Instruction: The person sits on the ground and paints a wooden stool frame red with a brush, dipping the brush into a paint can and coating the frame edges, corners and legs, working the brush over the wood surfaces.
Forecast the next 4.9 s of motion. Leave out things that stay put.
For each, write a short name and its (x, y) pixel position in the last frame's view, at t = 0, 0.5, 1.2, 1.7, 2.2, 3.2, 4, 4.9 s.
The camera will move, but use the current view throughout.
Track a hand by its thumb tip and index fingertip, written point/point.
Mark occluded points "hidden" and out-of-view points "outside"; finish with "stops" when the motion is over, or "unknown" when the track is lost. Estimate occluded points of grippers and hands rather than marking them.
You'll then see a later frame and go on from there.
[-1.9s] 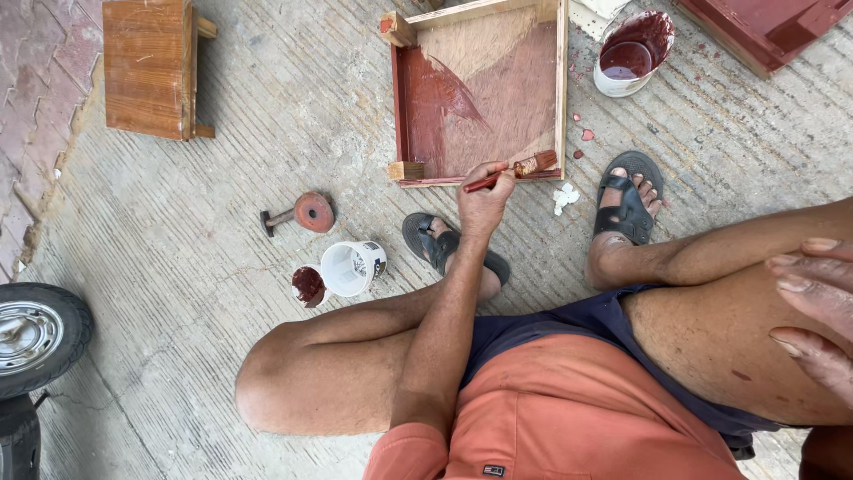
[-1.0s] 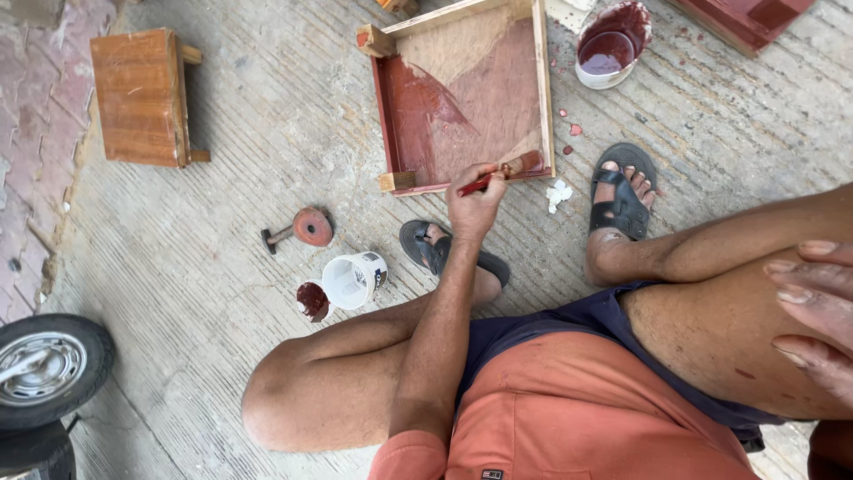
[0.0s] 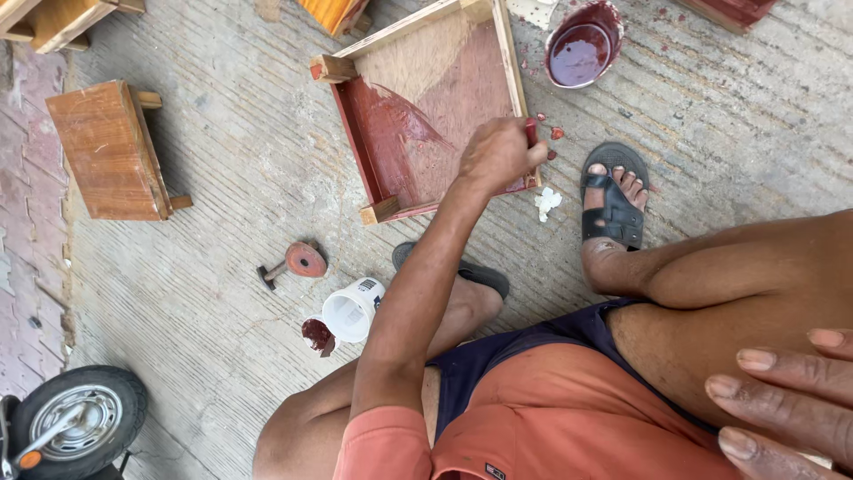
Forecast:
red-handled paintbrush: (532, 139) (592, 153) (593, 153) (569, 192) (538, 240) (326, 188) (438, 194) (585, 9)
left hand: (541, 148)/(529, 151) (590, 155)/(571, 152) (584, 169)/(572, 159) (570, 192)/(555, 182) (541, 258)/(540, 248) (332, 183)/(330, 178) (439, 186)/(432, 179) (591, 11)/(591, 1)
right hand: (747, 448)/(736, 438) outside/(769, 458) (788, 478)/(777, 443) (798, 466)/(782, 426) (791, 373)/(801, 326) (526, 301)/(497, 267) (673, 339)/(655, 290) (748, 331)/(679, 309)

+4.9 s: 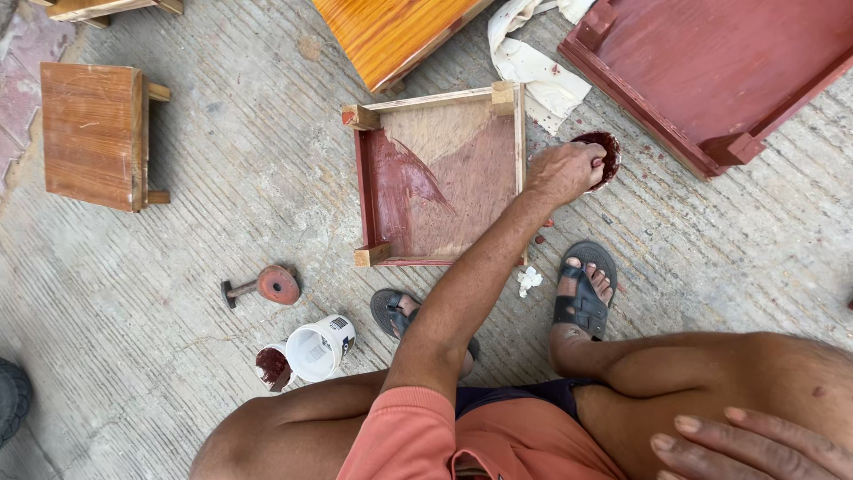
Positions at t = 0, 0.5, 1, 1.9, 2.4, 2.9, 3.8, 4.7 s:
red-handled paintbrush: (596, 163) (540, 179) (538, 173) (481, 147) (492, 130) (492, 133) (489, 138) (444, 174)
left hand: (601, 167)/(601, 157) (521, 168)/(532, 162) (522, 169)/(525, 162) (482, 164)/(489, 144) (488, 155)/(498, 133) (493, 154)/(498, 134) (491, 159)/(493, 142) (462, 169)/(458, 151)

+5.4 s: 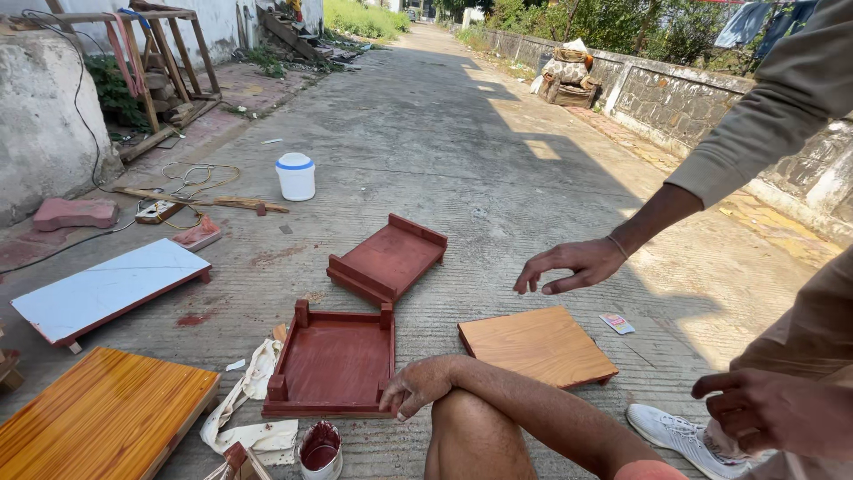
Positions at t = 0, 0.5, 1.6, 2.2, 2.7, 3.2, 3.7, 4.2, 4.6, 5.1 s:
red-handled paintbrush: outside outside (226, 477) (232, 469) (225, 447) (236, 445) (246, 467) (245, 476) (252, 473) (246, 457)
left hand: (252, 442)/(242, 437) outside (234, 474)/(224, 473) (235, 456)/(232, 456) (233, 447)/(229, 445) (244, 444)/(238, 439) (256, 468)/(250, 461) (240, 479)/(248, 464) (257, 476)/(258, 464) (255, 459)/(251, 447)
right hand: (405, 421)/(385, 409) (383, 447)/(342, 436) (305, 464)/(268, 470) outside outside outside outside outside outside outside

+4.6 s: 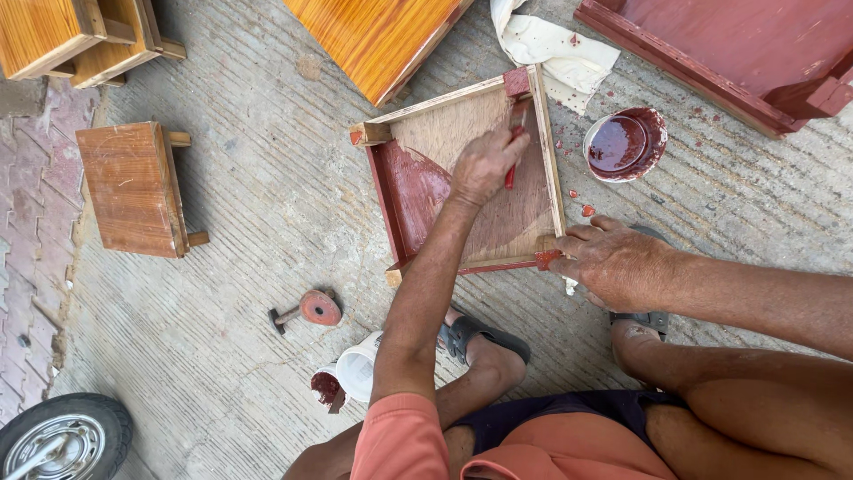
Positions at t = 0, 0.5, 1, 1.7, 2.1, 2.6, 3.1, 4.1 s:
red-handled paintbrush: (514, 141) (506, 139) (634, 164) (607, 169) (571, 183) (537, 192) (483, 153) (486, 152)
white can of red paint: (624, 144) (624, 144) (624, 144) (611, 156) (596, 182) (577, 176) (599, 160) (547, 194)
left hand: (519, 147)/(525, 132) (517, 146)/(516, 128) (641, 161)/(627, 153) (609, 178)/(612, 160) (574, 192)/(574, 175) (527, 193)/(527, 185) (482, 148)/(476, 140) (479, 143)/(478, 135)
right hand: (592, 297)/(546, 265) (586, 292)/(540, 261) (625, 267)/(590, 241) (646, 158)/(652, 126) (632, 179)/(633, 146) (614, 171)/(620, 134) (654, 156)/(662, 117) (598, 181)/(601, 153)

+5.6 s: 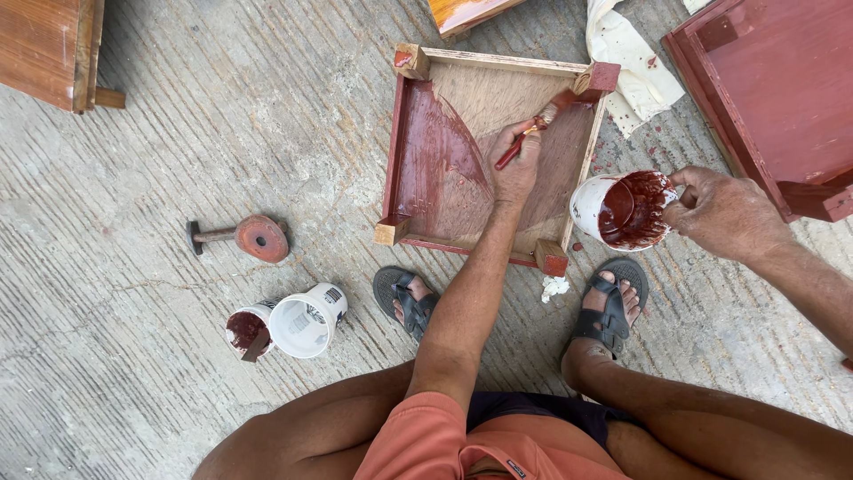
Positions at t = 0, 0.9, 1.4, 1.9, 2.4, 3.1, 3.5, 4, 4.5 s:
red-handled paintbrush: (536, 125) (531, 100) (520, 88) (526, 86) (520, 80) (527, 103) (511, 95) (520, 111) (526, 97)
white can of red paint: (622, 209) (603, 188) (598, 184) (596, 181) (596, 181) (597, 183) (595, 185) (597, 189) (601, 190)
left hand: (539, 124)/(535, 113) (533, 94)/(535, 82) (519, 74)/(526, 68) (522, 77)/(527, 76) (516, 70)/(524, 65) (518, 95)/(523, 92) (509, 87)/(512, 82) (514, 99)/(519, 96) (524, 84)/(528, 81)
right hand: (671, 219)/(679, 183) (659, 185)/(666, 153) (651, 182)/(659, 154) (650, 178)/(656, 150) (653, 177)/(657, 149) (650, 180)/(655, 149) (648, 181)/(655, 157) (652, 185)/(657, 156) (656, 187)/(660, 160)

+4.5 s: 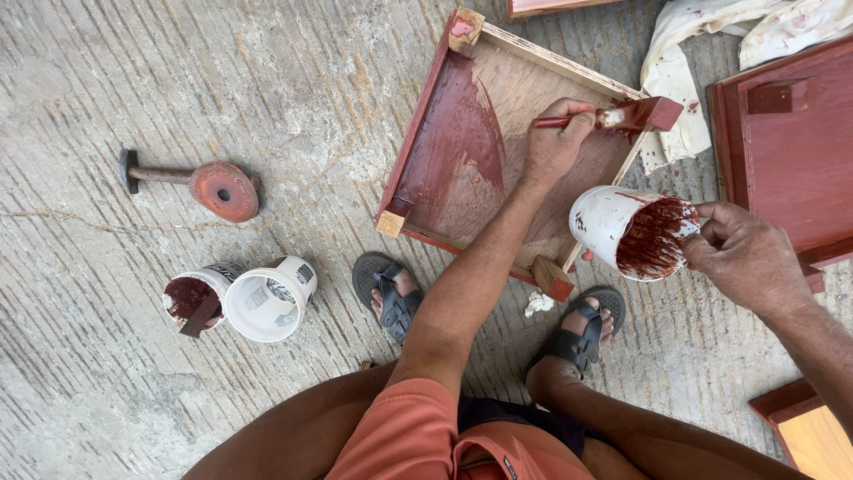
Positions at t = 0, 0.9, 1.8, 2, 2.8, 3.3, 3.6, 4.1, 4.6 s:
red-handled paintbrush: (589, 120) (611, 179) (581, 160) (577, 165) (658, 191) (664, 203) (638, 224) (658, 262) (671, 320)
white can of red paint: (633, 233) (664, 268) (678, 269) (680, 270) (677, 294) (690, 301) (689, 301) (685, 299) (679, 296)
left hand: (593, 106)/(595, 103) (628, 174)/(620, 182) (586, 152)/(586, 152) (576, 156)/(579, 159) (670, 196)/(674, 184) (680, 206)/(677, 186) (656, 221)/(656, 202) (657, 263)/(660, 255) (675, 325)/(666, 314)
right hand: (692, 247)/(699, 220) (724, 293)/(729, 262) (730, 284)/(732, 276) (734, 284)/(736, 278) (735, 325)/(738, 297) (743, 332)/(751, 303) (737, 332)/(744, 302) (722, 323)/(732, 292) (709, 309)/(711, 282)

